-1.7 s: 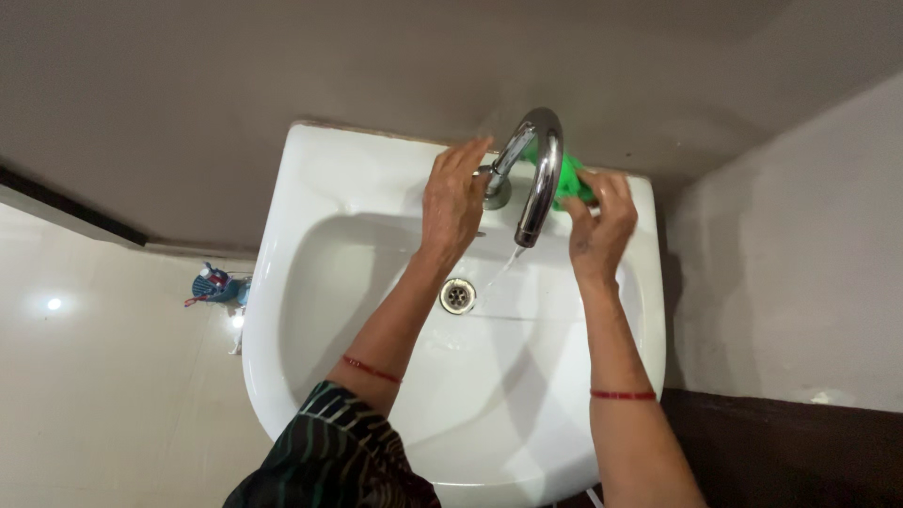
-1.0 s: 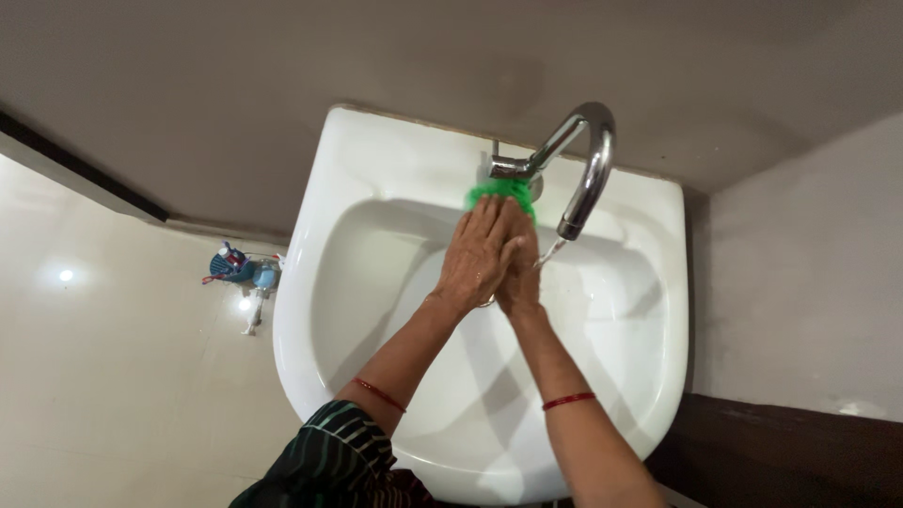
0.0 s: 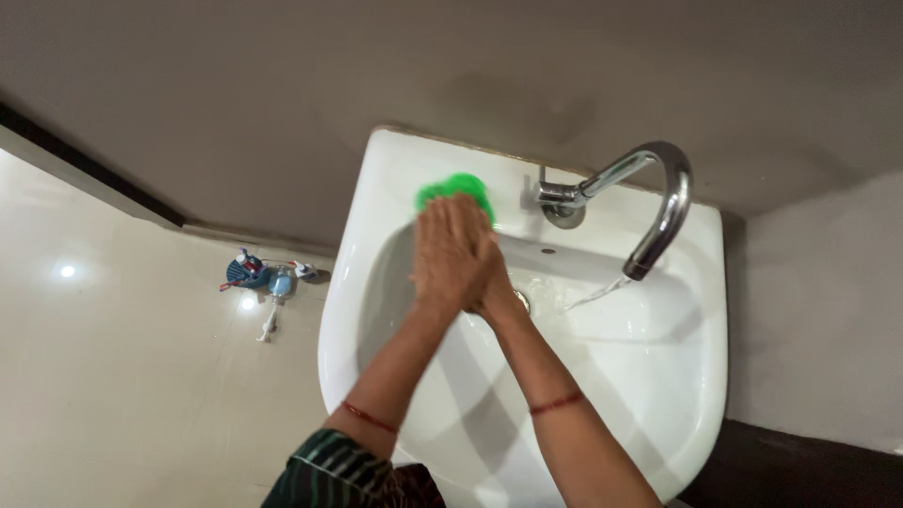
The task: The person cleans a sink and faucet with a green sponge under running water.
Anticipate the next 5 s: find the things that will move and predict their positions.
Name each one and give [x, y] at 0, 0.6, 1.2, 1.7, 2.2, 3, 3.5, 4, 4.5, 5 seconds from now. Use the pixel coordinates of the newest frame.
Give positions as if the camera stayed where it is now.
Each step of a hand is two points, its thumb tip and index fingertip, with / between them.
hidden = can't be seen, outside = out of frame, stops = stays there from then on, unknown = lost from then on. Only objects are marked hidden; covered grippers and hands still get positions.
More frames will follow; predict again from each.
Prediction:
green sponge: [454, 196] [429, 191] [408, 137] [527, 218] [600, 238] [676, 267] [522, 237] [596, 279] [574, 275] [663, 301]
left hand: [490, 238]/[453, 197] [466, 229]/[428, 190] [445, 173]/[408, 138] [550, 264]/[530, 215] [635, 293]/[603, 241] [670, 321]/[660, 275] [557, 293]/[514, 256] [622, 323]/[600, 278] [603, 309]/[565, 285] [679, 342]/[626, 301]
right hand: [426, 272]/[461, 210] [411, 248]/[421, 192] [401, 205]/[415, 146] [490, 270]/[519, 221] [577, 290]/[600, 252] [646, 288]/[674, 260] [507, 281]/[506, 243] [577, 287]/[591, 272] [557, 302]/[550, 282] [631, 313]/[634, 294]

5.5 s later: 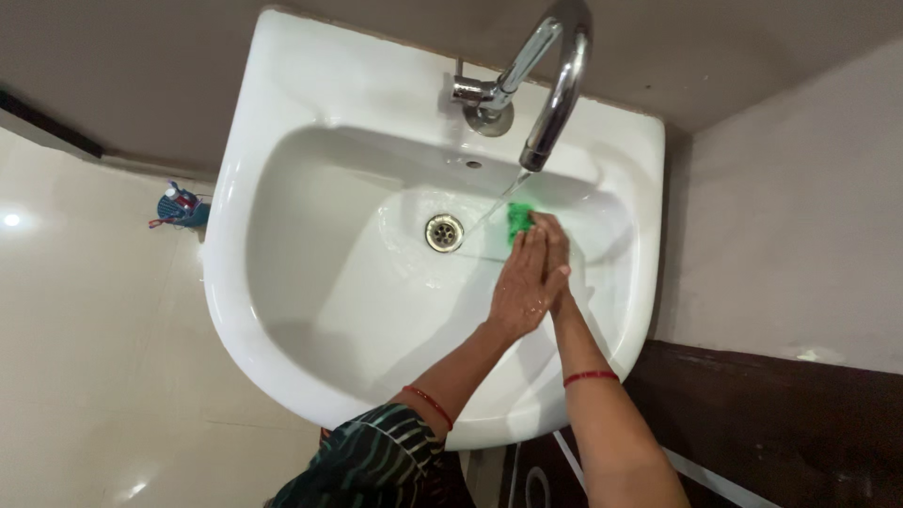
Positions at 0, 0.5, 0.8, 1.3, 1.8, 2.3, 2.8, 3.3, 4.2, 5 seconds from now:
green sponge: [523, 223] [450, 246] [510, 267] [500, 244] [430, 200] [355, 236] [348, 234] [366, 313] [487, 348] [454, 346]
left hand: [565, 267]/[533, 232] [494, 265]/[470, 241] [480, 279]/[469, 258] [483, 270]/[473, 253] [453, 227]/[430, 202] [419, 222]/[403, 201] [366, 251]/[363, 224] [380, 337]/[388, 313] [487, 358]/[492, 337] [447, 346]/[453, 328]
right hand: [543, 232]/[534, 219] [478, 252]/[474, 243] [482, 279]/[493, 259] [502, 244]/[513, 234] [431, 217]/[438, 201] [372, 255]/[379, 223] [377, 274]/[375, 263] [390, 341]/[389, 336] [501, 367]/[499, 357] [475, 354]/[462, 342]

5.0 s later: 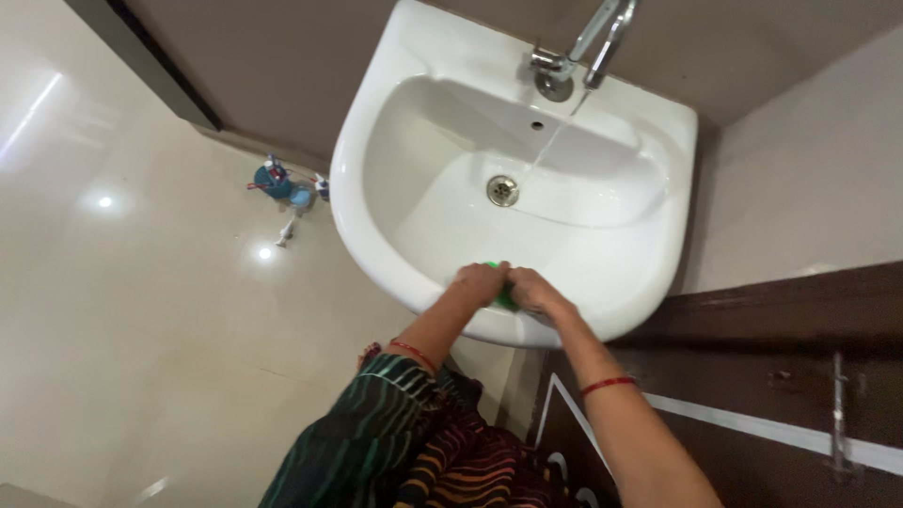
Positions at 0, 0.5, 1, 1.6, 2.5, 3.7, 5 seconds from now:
green sponge: [501, 284] [452, 273] [375, 148] [417, 50] [491, 63] [535, 90] [553, 140]
left hand: [496, 281]/[501, 269] [451, 268]/[449, 248] [384, 178]/[394, 140] [417, 75]/[428, 46] [475, 112]/[495, 82] [522, 130]/[543, 94] [522, 170]/[539, 134]
right hand: [519, 292]/[507, 283] [453, 268]/[456, 265] [387, 171]/[385, 156] [423, 90]/[415, 60] [467, 102]/[476, 66] [517, 125]/[535, 87] [557, 181]/[540, 156]

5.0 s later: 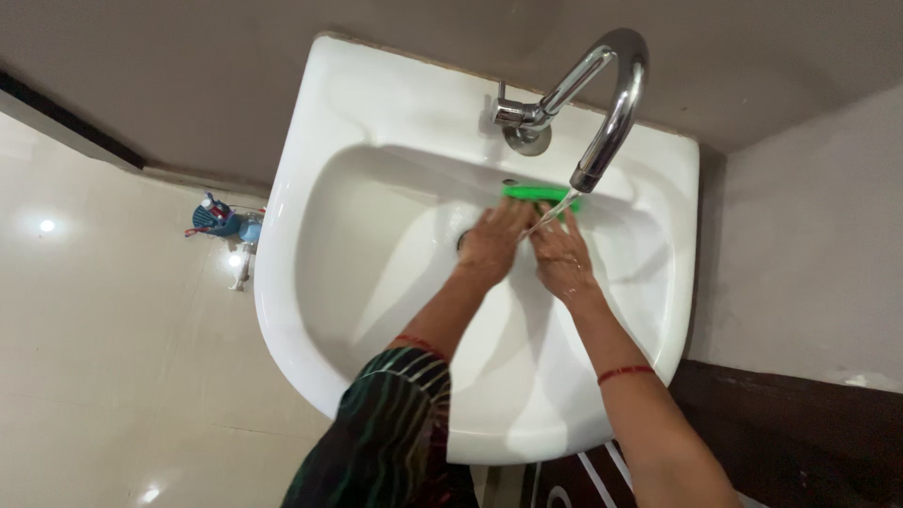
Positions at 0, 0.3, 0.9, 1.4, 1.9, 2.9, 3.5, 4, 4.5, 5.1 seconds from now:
green sponge: [542, 200] [528, 217] [495, 219] [607, 248] [592, 248] [402, 272] [445, 320] [494, 352] [429, 352] [460, 359]
left hand: [507, 236]/[524, 194] [529, 241]/[538, 211] [487, 256]/[491, 221] [566, 301]/[590, 259] [509, 264]/[522, 228] [420, 298]/[430, 261] [445, 321]/[444, 304] [484, 365]/[482, 360] [428, 352]/[421, 349] [476, 376]/[463, 362]
right hand: [549, 248]/[527, 221] [493, 261]/[496, 233] [494, 259]/[493, 224] [596, 257]/[604, 239] [588, 259]/[595, 236] [402, 316]/[421, 269] [442, 344]/[443, 319] [504, 376]/[500, 373] [452, 377]/[435, 355] [470, 375]/[462, 362]

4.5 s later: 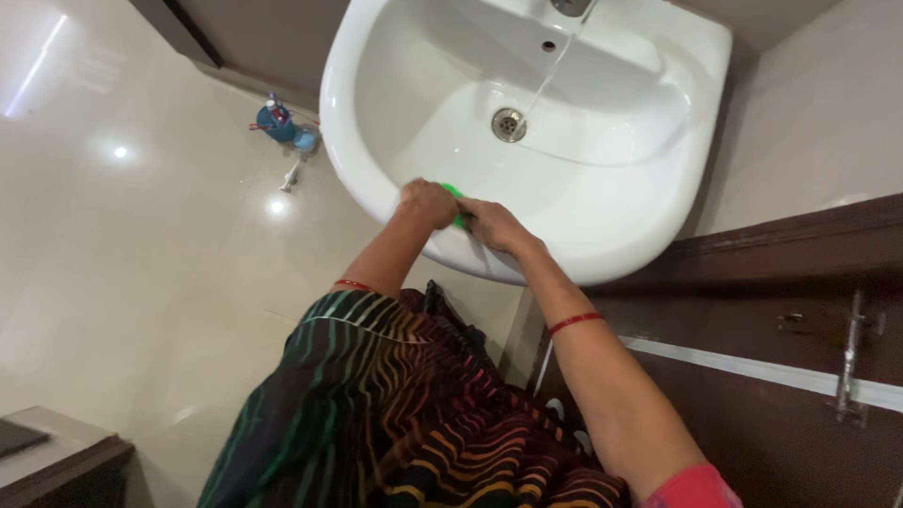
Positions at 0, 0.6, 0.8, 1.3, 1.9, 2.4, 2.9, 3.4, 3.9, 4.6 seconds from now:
green sponge: [451, 205] [478, 213] [467, 217] [474, 213] [516, 232] [451, 199] [442, 203] [547, 236] [587, 267] [492, 260]
left hand: [450, 207]/[443, 210] [492, 220]/[480, 218] [481, 212]/[467, 214] [466, 222]/[458, 225] [500, 235]/[489, 248] [451, 206]/[439, 209] [457, 206]/[423, 198] [546, 244]/[551, 231] [586, 273]/[574, 252] [489, 286]/[495, 267]
right hand: [470, 222]/[457, 205] [486, 229]/[479, 222] [474, 227]/[470, 220] [492, 229]/[468, 215] [519, 242]/[509, 227] [470, 217]/[453, 203] [439, 211]/[440, 201] [562, 248]/[550, 235] [596, 273]/[590, 265] [504, 288]/[500, 267]

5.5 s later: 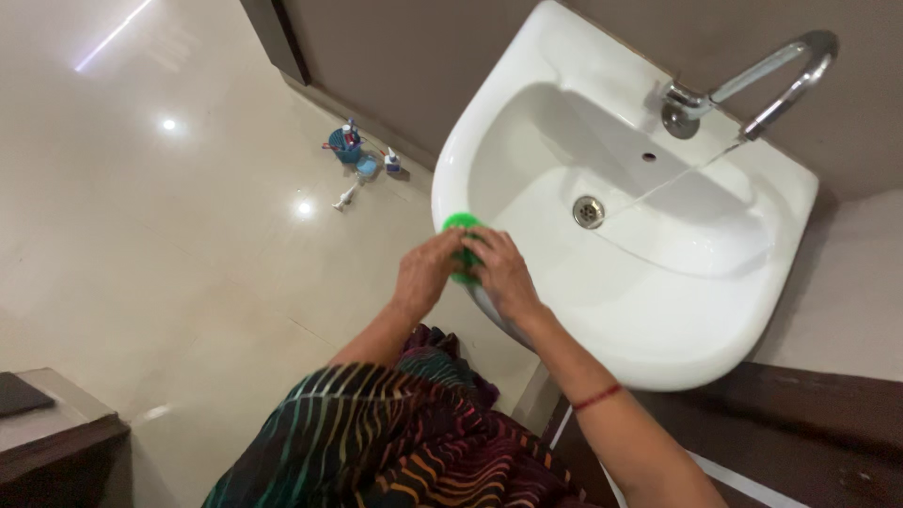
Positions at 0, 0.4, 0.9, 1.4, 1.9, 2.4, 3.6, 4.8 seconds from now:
green sponge: [463, 246] [464, 217] [470, 148] [473, 135] [471, 162] [495, 111] [576, 33] [603, 45]
left hand: [461, 261]/[463, 232] [466, 237]/[463, 212] [468, 166]/[463, 144] [468, 154]/[464, 126] [465, 181]/[463, 143] [487, 133]/[485, 102] [566, 51]/[574, 31] [591, 62]/[600, 48]
right hand: [466, 270]/[460, 241] [473, 242]/[457, 214] [481, 175]/[465, 140] [485, 157]/[466, 127] [484, 184]/[467, 152] [510, 134]/[490, 102] [584, 67]/[572, 40] [603, 62]/[599, 40]

